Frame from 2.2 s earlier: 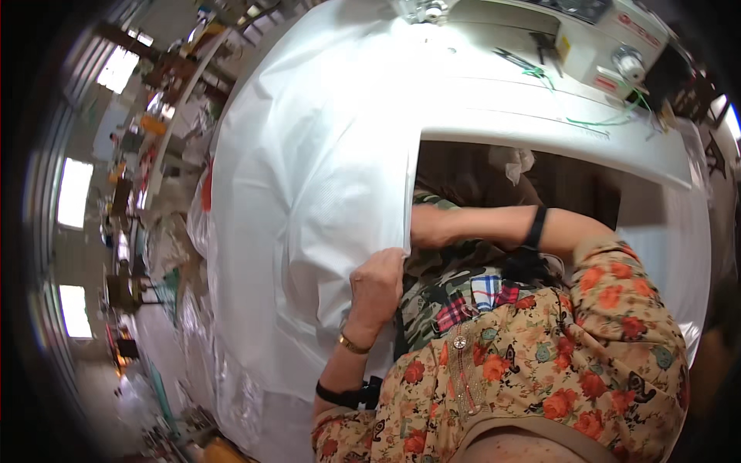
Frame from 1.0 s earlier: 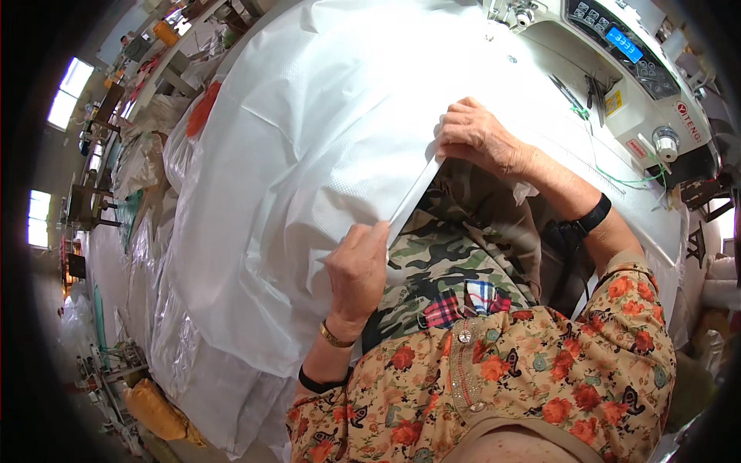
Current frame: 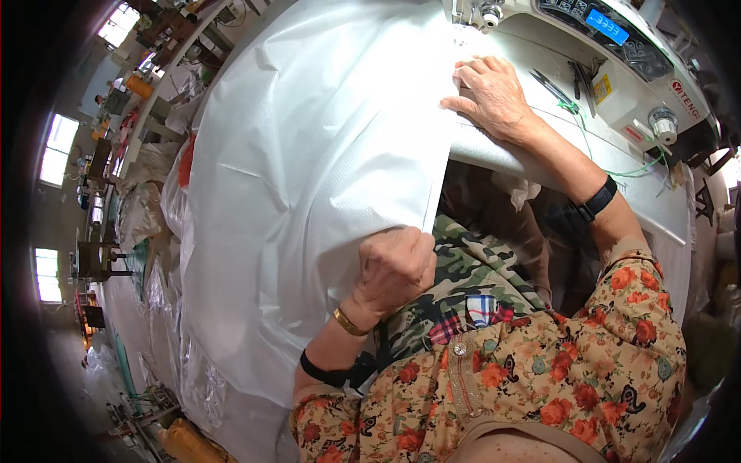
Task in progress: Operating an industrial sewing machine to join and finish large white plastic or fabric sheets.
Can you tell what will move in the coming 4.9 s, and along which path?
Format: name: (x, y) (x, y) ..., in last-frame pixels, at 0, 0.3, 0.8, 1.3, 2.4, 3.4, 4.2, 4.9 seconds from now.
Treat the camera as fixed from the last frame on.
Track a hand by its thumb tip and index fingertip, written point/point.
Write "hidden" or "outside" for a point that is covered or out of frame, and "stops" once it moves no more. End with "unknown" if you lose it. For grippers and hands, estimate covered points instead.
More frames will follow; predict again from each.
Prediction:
large white plastic sheet: (318, 179) (302, 181) (294, 180) (292, 177) (321, 160) (317, 159) (321, 153) (327, 162)
left hand: (426, 248)/(417, 258) (434, 196)/(425, 201) (437, 112)/(437, 115) (430, 203)/(399, 164) (278, 314)/(266, 284) (294, 271)/(288, 273) (347, 150)/(353, 145) (414, 195)/(414, 196)
right hand: (442, 104)/(462, 83) (444, 109)/(457, 75) (445, 98)/(451, 72) (450, 75)/(456, 70) (470, 128)/(460, 137) (400, 251)/(394, 244) (432, 111)/(429, 105) (409, 257)/(426, 250)

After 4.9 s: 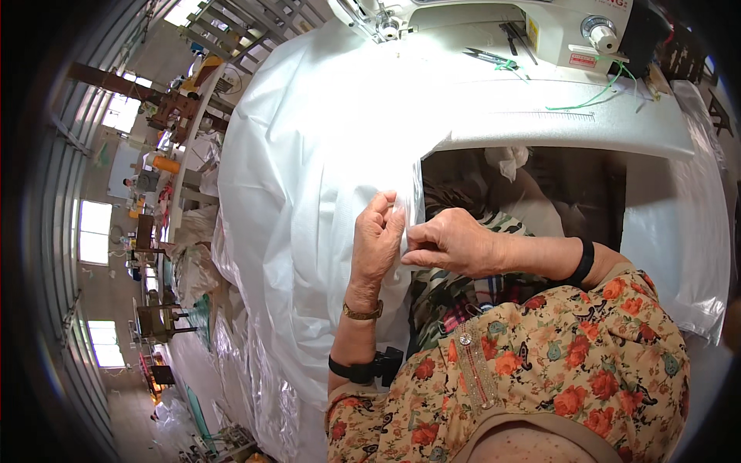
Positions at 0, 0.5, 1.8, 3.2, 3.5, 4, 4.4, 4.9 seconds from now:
large white plastic sheet: (315, 197) (313, 203) (308, 200) (303, 212) (302, 208) (305, 201) (304, 199) (303, 195)
left hand: (401, 205)/(404, 205) (404, 196)/(399, 204) (389, 192)/(394, 164) (394, 131)/(398, 142) (388, 134)/(391, 139) (390, 128)/(391, 131) (386, 127)/(386, 130) (343, 118)/(347, 116)
right hand: (404, 261)/(423, 251) (406, 240)/(422, 238) (434, 124)/(437, 131) (414, 152)/(403, 138) (418, 150)/(420, 144) (408, 148)/(415, 138) (401, 145)/(402, 142) (412, 174)/(413, 172)

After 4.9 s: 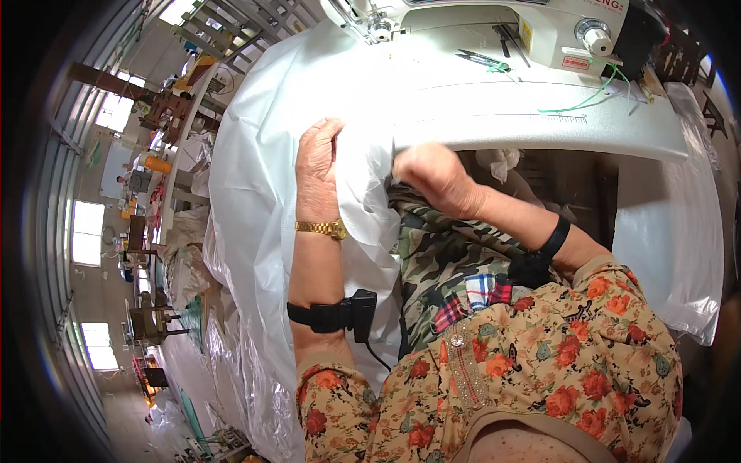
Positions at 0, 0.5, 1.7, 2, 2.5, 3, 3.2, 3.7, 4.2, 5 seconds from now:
large white plastic sheet: (295, 197) (297, 193) (292, 215) (302, 210) (307, 216) (313, 195) (310, 197) (299, 213) (295, 220) (295, 218)
thin translucent plastic strip: hidden hidden (390, 159) (410, 202) hidden hidden hidden hidden hidden hidden
left hand: (336, 120)/(340, 118) (340, 119)/(343, 121) (390, 164)/(392, 172) (387, 166)/(386, 172) (386, 162)/(382, 166) (381, 161)/(380, 162) (380, 164)/(375, 166) (384, 164)/(380, 174) (398, 173)/(371, 165) (382, 171)/(375, 152)
right hand: (404, 177)/(405, 174) (405, 161)/(412, 152) (408, 153)/(394, 148) (451, 172)/(433, 172) (531, 200)/(532, 197) (568, 197)/(579, 190) (542, 192)/(544, 200) (398, 153)/(386, 149) (394, 165)/(391, 157) (390, 159)/(390, 148)

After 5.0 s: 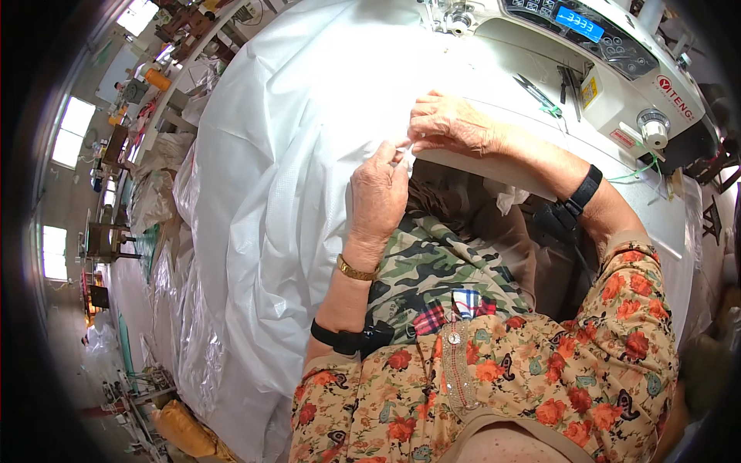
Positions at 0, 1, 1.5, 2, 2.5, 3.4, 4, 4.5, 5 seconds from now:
large white plastic sheet: (295, 179) (309, 154) (304, 146) (298, 155) (295, 160) (294, 160) (344, 144) (345, 142) (312, 181)
left hand: (403, 161)/(402, 139) (428, 168)/(427, 157) (419, 137)/(418, 140) (437, 85)/(436, 89) (425, 107)/(423, 105) (433, 80)/(432, 78) (270, 66)/(249, 51) (297, 94)/(282, 86) (183, 203)/(161, 194)
right hand: (415, 152)/(418, 140) (438, 108)/(454, 89) (435, 107)/(447, 76) (446, 87)/(448, 79) (453, 84)/(445, 77) (452, 88)/(446, 74) (480, 97)/(479, 67) (459, 91)/(455, 86) (478, 89)/(479, 71)

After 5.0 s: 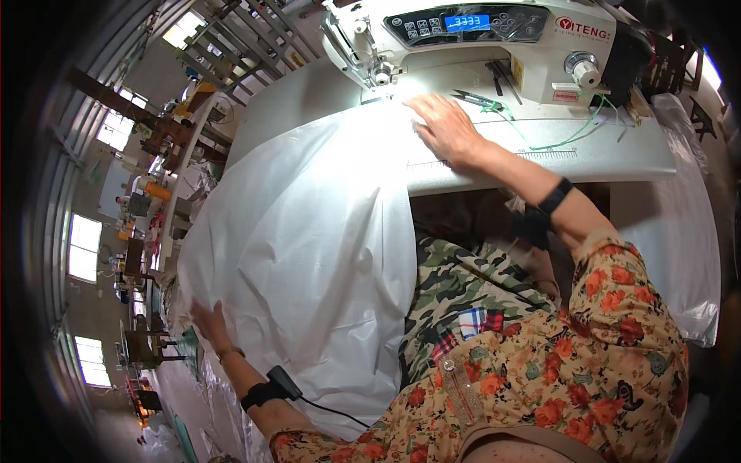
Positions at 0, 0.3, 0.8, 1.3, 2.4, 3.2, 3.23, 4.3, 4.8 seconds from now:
large white plastic sheet: (313, 255) (305, 242) (287, 249) (273, 256) (310, 270) (307, 267) (308, 267) (319, 279) (311, 276)
left hand: (213, 299)/(191, 295) (324, 300)/(313, 272) (387, 352)/(370, 337) (191, 438)/(184, 438) (250, 292)/(246, 291) (398, 274)/(388, 266) (403, 274)/(392, 267) (385, 255)/(393, 254) (370, 244)/(369, 254)
right hand: (416, 127)/(411, 111) (399, 268)/(398, 243) (260, 282)/(269, 281) (349, 278)/(355, 268) (403, 247)/(405, 237) (408, 256)/(423, 273) (409, 256)/(423, 273) (397, 269)/(395, 263) (413, 257)/(404, 249)

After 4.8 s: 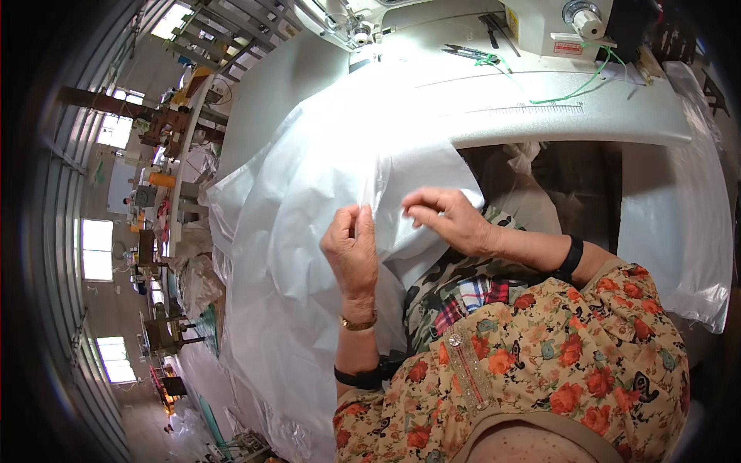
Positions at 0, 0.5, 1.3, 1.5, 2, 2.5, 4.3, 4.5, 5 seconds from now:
large white plastic sheet: (307, 243) (314, 241) (304, 240) (293, 238) (302, 217) (302, 210) (299, 222) (298, 225) (308, 228)
left hand: (366, 206)/(366, 217) (419, 210)/(413, 217) (381, 215)/(379, 219) (368, 217)/(362, 221) (390, 226)/(391, 225) (388, 92)/(376, 92) (383, 95)/(384, 85) (383, 99)/(382, 95) (387, 100)/(378, 82)
right hand: (413, 218)/(404, 211) (458, 194)/(465, 195) (400, 217)/(395, 205) (355, 270)/(346, 266) (388, 157)/(386, 146) (390, 165)/(396, 157) (374, 74)/(376, 73) (373, 74)/(379, 73) (379, 76)/(383, 71)

